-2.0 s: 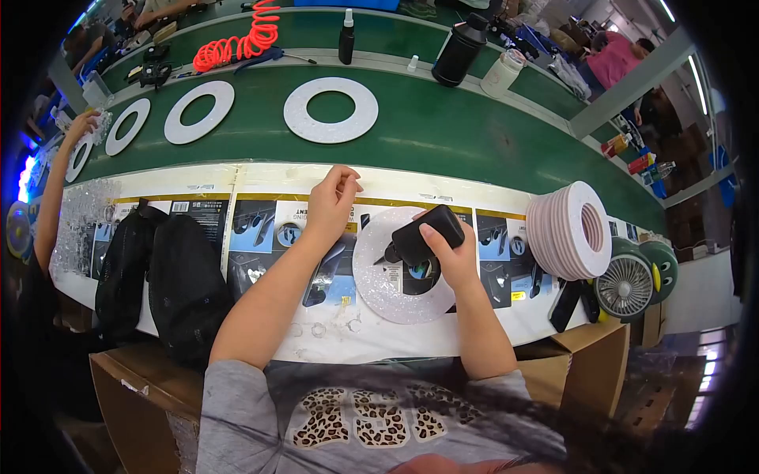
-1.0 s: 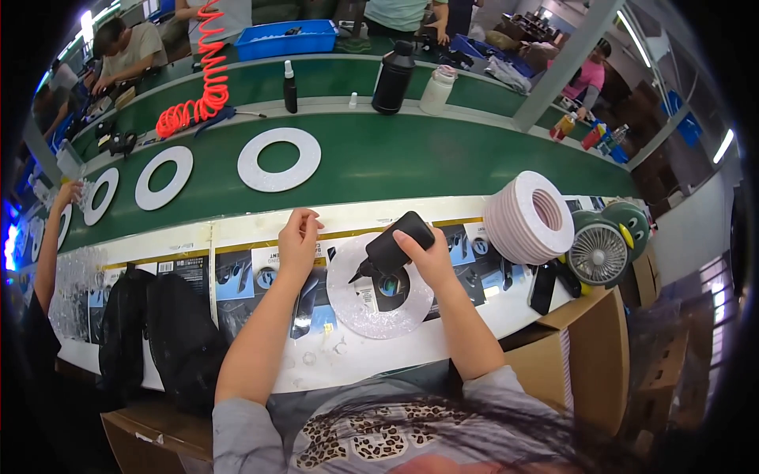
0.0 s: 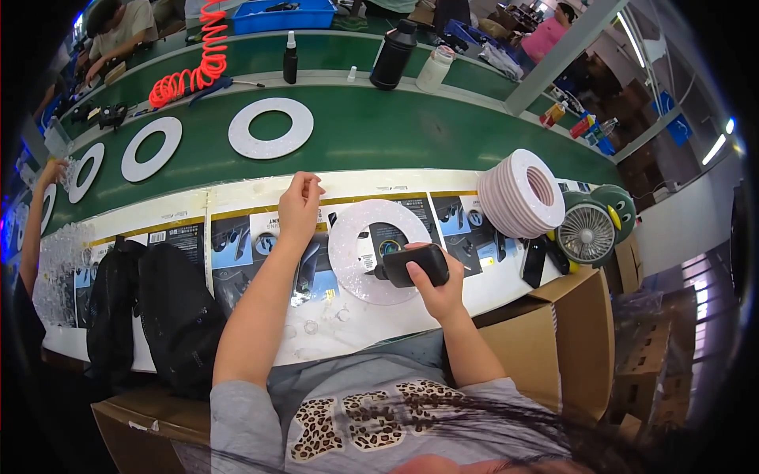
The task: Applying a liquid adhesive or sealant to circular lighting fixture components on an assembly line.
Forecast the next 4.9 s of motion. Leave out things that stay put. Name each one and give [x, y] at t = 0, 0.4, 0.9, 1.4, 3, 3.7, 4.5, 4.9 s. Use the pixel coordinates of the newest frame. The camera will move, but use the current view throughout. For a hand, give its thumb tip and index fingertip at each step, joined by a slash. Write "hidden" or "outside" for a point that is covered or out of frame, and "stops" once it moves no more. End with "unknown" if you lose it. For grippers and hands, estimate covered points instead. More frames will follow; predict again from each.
black glue bottle: [413, 268] [410, 267] [426, 267] [421, 271] [411, 285] [418, 285] [401, 280] [401, 279]
right hand: [407, 265]/[410, 250] [405, 265]/[408, 250] [424, 264]/[423, 249] [416, 269]/[418, 254] [406, 284]/[406, 268] [411, 285]/[412, 268] [396, 278]/[396, 262] [396, 279]/[397, 263]

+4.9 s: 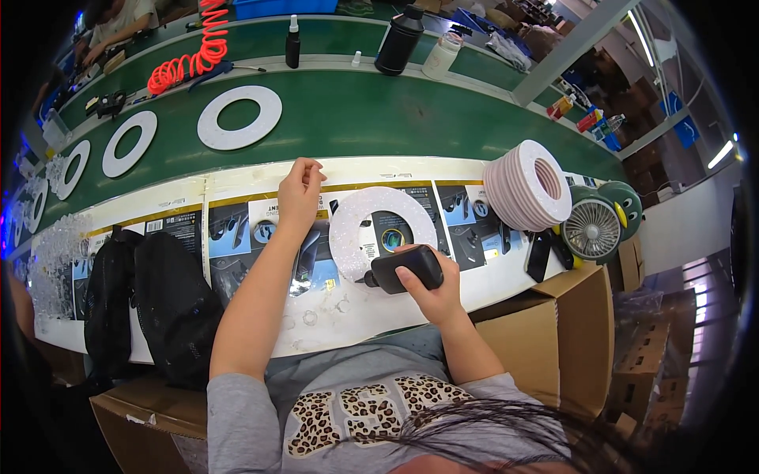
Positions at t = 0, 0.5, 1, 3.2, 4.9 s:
black glue bottle: [404, 270] [416, 272] [460, 271] [466, 265] [462, 280]
right hand: [399, 270]/[400, 254] [410, 274]/[417, 262] [462, 265]/[462, 263] [469, 259]/[467, 258] [461, 276]/[461, 275]

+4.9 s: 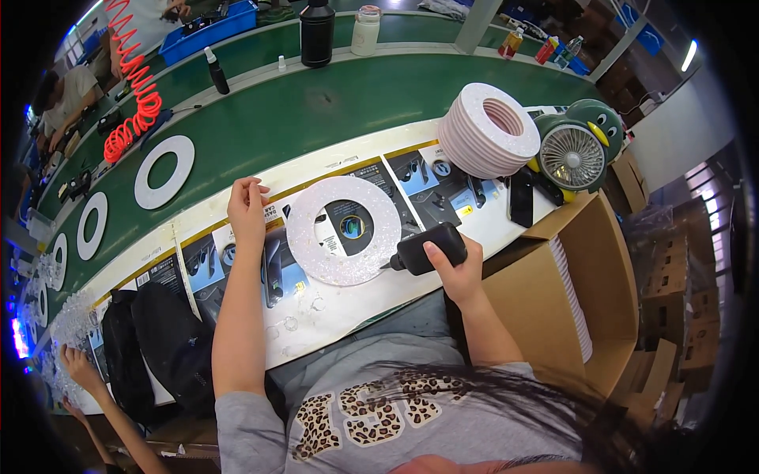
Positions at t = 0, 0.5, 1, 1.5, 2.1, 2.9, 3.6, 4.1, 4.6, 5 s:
black glue bottle: [429, 249] [428, 247] [444, 228] [452, 185] [452, 185] [452, 185] [445, 190] [439, 194] [429, 203] [424, 197]
white glittery ring: [344, 231] [344, 231] [344, 231] [351, 227] [348, 225] [275, 130] stops
left hand: [254, 183]/[259, 182] [254, 182]/[259, 182] [247, 175]/[254, 172] [373, 288]/[376, 236] [359, 273]/[365, 256] [319, 189]/[320, 156] [306, 195]/[307, 185] [328, 159]/[334, 136] [501, 143]/[500, 108] [487, 174]/[483, 144]
right hand: [426, 245]/[428, 244] [426, 242]/[427, 242] [459, 211]/[448, 211] [460, 181]/[445, 183] [458, 188]/[441, 185] [456, 186]/[442, 186] [454, 187]/[439, 187] [449, 190]/[435, 196] [442, 194]/[427, 212] [439, 189]/[426, 209]

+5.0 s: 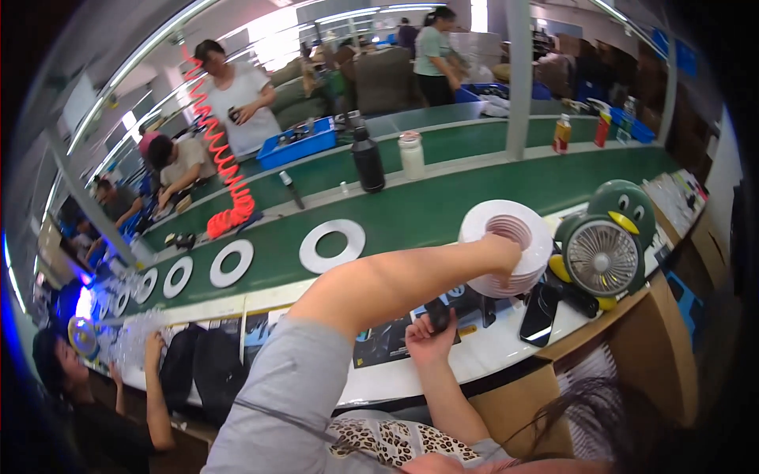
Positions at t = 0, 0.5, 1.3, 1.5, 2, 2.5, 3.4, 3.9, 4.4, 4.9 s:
black glue bottle: [438, 314] [441, 311] [446, 300] [447, 302] [462, 281] [464, 275] [446, 278] [434, 280] [439, 300] [424, 299]
small stack of white glittery rings: [505, 238] [508, 229] [328, 318] [344, 342] [345, 352] stops
left hand: [500, 292]/[503, 261] [502, 277]/[509, 253] [335, 371]/[328, 347] [340, 390]/[343, 366] [342, 390]/[331, 375] [331, 395]/[319, 384] [360, 416]/[365, 409] [363, 416]/[368, 410] [319, 402]/[315, 393] [290, 377]/[286, 365]
right hand: [455, 308]/[436, 325] [456, 304]/[436, 314] [461, 298]/[441, 303] [462, 299]/[444, 310] [473, 279]/[456, 281] [469, 274]/[458, 280] [451, 277]/[433, 287] [454, 283]/[437, 297] [457, 294]/[437, 314] [443, 283]/[428, 293]

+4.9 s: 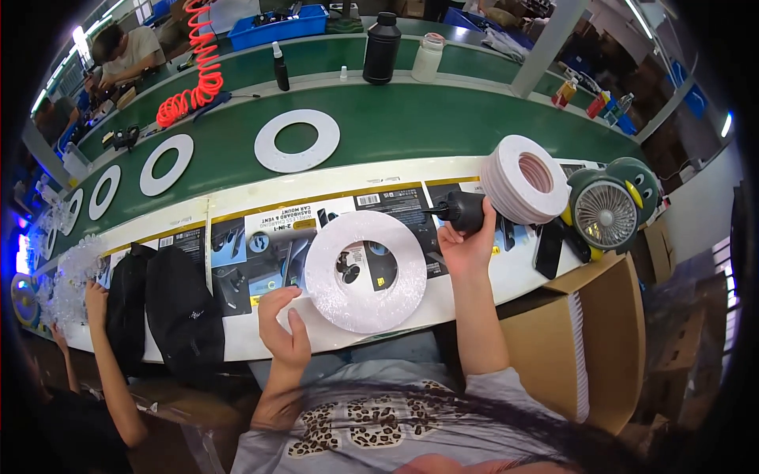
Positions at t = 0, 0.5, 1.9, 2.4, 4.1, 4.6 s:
black glue bottle: [461, 212] [402, 187] [400, 200] [401, 200] [407, 199] [408, 207]
left hand: [294, 310]/[290, 295] [305, 282]/[309, 275] unknown
right hand: [487, 197]/[468, 206] [401, 177]/[404, 182] [398, 194]/[403, 192] [398, 198]/[402, 196] [406, 195]/[408, 195] [404, 202]/[409, 203]

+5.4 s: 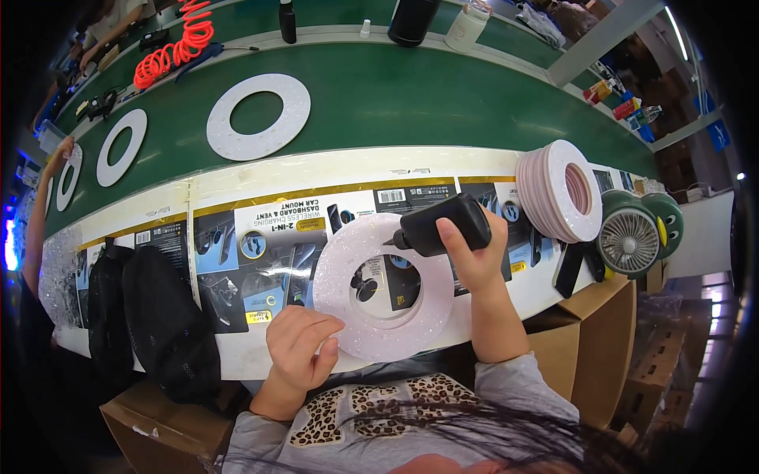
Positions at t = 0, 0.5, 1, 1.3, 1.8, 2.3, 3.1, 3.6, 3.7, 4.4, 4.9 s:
black glue bottle: [442, 226] [445, 237] [410, 248] [410, 249] [412, 246] [418, 232] [402, 231] [405, 230] [406, 229] [416, 259] [399, 272]
left hand: [339, 335]/[336, 325] [337, 338]/[334, 328] [334, 339]/[334, 331] [335, 341]/[334, 332] [336, 340]/[334, 332] [338, 341]/[336, 331] [341, 342]/[336, 333] [339, 342]/[336, 332] [337, 341]/[336, 332] [319, 374]/[320, 361] [323, 372]/[321, 357]
right hand: [436, 223]/[439, 217] [448, 235]/[449, 223] [404, 254]/[414, 240] [404, 253]/[413, 242] [403, 254]/[410, 237] [413, 236]/[414, 222] [397, 236]/[403, 223] [400, 235]/[404, 221] [400, 234]/[405, 220] [416, 263]/[419, 246] [395, 284]/[403, 266]

